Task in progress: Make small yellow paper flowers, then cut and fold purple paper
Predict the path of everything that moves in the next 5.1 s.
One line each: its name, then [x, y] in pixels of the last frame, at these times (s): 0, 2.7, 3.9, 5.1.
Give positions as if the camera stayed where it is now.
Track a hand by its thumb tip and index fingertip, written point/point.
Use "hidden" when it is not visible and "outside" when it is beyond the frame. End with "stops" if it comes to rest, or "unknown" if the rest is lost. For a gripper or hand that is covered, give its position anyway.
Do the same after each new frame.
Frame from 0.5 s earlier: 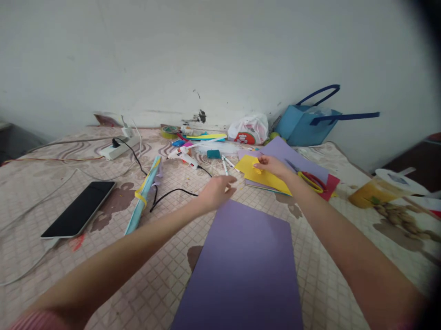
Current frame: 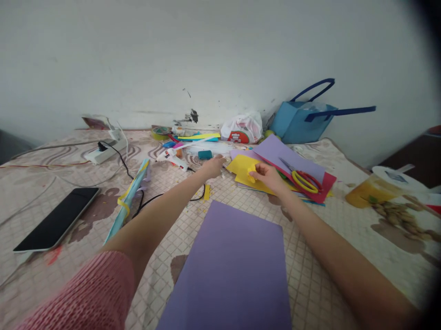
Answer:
purple paper sheet: [234, 266] [234, 266] [234, 266] [241, 280]
cut yellow paper sheet: [248, 172] [236, 177] [219, 174] [226, 177]
small yellow paper flowers: [252, 173] [247, 183] [223, 170] [222, 172]
left hand: [218, 171]/[225, 165] [219, 170]/[216, 167] [198, 171]/[198, 162] outside
right hand: [249, 174]/[252, 173] [243, 187]/[248, 186] [224, 170]/[222, 167] [233, 220]/[236, 213]

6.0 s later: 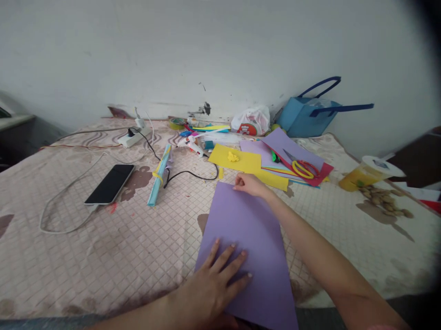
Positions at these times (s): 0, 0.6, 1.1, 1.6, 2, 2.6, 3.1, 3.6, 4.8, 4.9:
purple paper sheet: [243, 240] [244, 239] [235, 229] [233, 229] [233, 227] [232, 227] [231, 216] [233, 227] [233, 217] [233, 216]
left hand: [235, 328]/[254, 278] outside/[258, 276] [232, 307]/[246, 261] [201, 295]/[221, 260] [194, 278]/[212, 254] [190, 253]/[202, 252] [199, 249]/[195, 253] [189, 255]/[205, 250] [199, 246]/[198, 248] [201, 243]/[194, 249]
right hand: [234, 189]/[237, 187] [227, 188]/[231, 186] [218, 182]/[221, 180] [252, 256]/[240, 233] [284, 286]/[264, 258] [281, 262]/[268, 258] [273, 249]/[270, 249] [284, 259]/[269, 254] [273, 258]/[269, 258] [271, 254]/[269, 256]

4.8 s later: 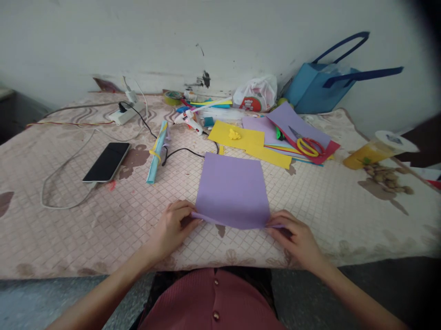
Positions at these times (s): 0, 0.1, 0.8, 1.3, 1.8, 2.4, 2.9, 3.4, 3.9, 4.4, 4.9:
purple paper sheet: [233, 194] [233, 193] [232, 191] [233, 190] [233, 190] [231, 197] [228, 204] [227, 201] [227, 197] [229, 191] [230, 188]
left hand: [199, 219]/[198, 221] [201, 216]/[195, 222] [206, 213]/[194, 221] [207, 211]/[195, 219] [206, 210]/[192, 220] [187, 210]/[194, 204] [190, 211]/[195, 197] [178, 214]/[193, 204] [181, 221]/[197, 216] [190, 214]/[191, 217] [195, 206]/[186, 215]
right hand: [270, 229]/[267, 230] [268, 226]/[266, 228] [268, 223]/[268, 223] [261, 214]/[272, 224] [262, 214]/[275, 225] [274, 239]/[258, 231] [264, 242]/[246, 234] [271, 233]/[254, 228] [269, 230]/[258, 226] [263, 228]/[260, 228] [259, 219]/[259, 219]

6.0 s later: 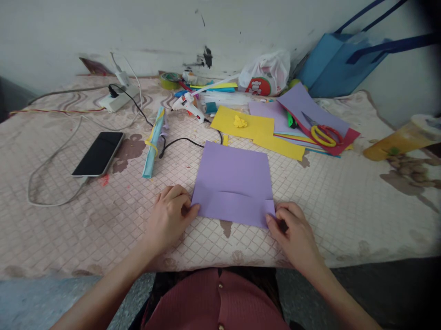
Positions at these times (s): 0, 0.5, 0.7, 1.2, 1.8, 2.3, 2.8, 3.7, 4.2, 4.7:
left hand: [196, 206]/[187, 213] [195, 206]/[188, 213] [195, 206]/[188, 212] [194, 205]/[188, 208] [194, 205]/[196, 192] [212, 233]/[223, 220] [228, 247]/[233, 224] [236, 256]/[233, 224] [233, 253]/[232, 224] [232, 257]/[231, 226]
right hand: [268, 217]/[278, 228] [269, 217]/[277, 220] [270, 217]/[275, 207] [270, 220]/[260, 202] [262, 230]/[231, 220] [255, 232]/[230, 219] [256, 232]/[232, 218] [240, 252]/[232, 222] [266, 252]/[256, 226] [284, 241]/[271, 217]

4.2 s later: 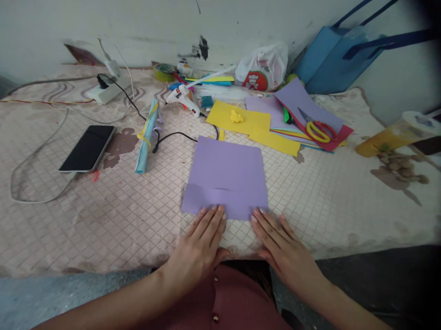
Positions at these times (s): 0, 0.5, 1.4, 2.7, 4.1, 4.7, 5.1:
left hand: [228, 247]/[228, 219] [227, 251]/[227, 221] [222, 258]/[228, 219] [197, 252]/[204, 221] [176, 243]/[185, 214] [181, 231]/[188, 213] [194, 236]/[201, 214]
right hand: [261, 245]/[251, 221] [278, 235]/[266, 212] [232, 241]/[223, 215] [229, 241]/[221, 217] [218, 234]/[208, 216] [207, 236]/[202, 215] [209, 233]/[203, 216]

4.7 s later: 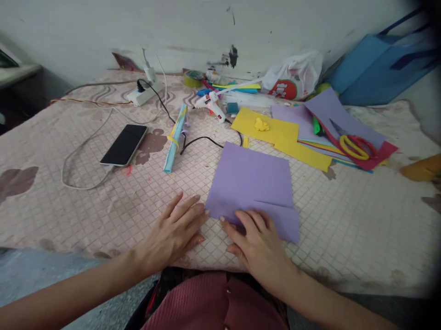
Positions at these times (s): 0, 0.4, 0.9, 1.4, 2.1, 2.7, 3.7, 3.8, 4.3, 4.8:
purple paper sheet: [254, 189] [255, 188] [254, 186] [253, 186] [255, 188] [253, 187] [260, 189] [260, 187] [257, 178] [258, 180]
green utility knife: [318, 126] [318, 126] [318, 126] [318, 126] [318, 126] [318, 126] [318, 126] [318, 126] [317, 123] [330, 120]
left hand: [203, 234]/[210, 217] [215, 242]/[223, 220] [212, 238]/[223, 219] [210, 237]/[222, 220] [208, 236]/[222, 219] [245, 272]/[257, 231] [242, 214]/[270, 214] [251, 224]/[283, 233] [279, 230]/[297, 215] [275, 233]/[296, 218]
right hand: [227, 243]/[222, 221] [230, 241]/[224, 222] [257, 251]/[246, 230] [284, 264]/[273, 239] [313, 270]/[301, 246] [269, 247]/[259, 220] [341, 155]/[334, 151] [338, 143]/[332, 143] [312, 127]/[328, 121] [339, 127]/[330, 131]

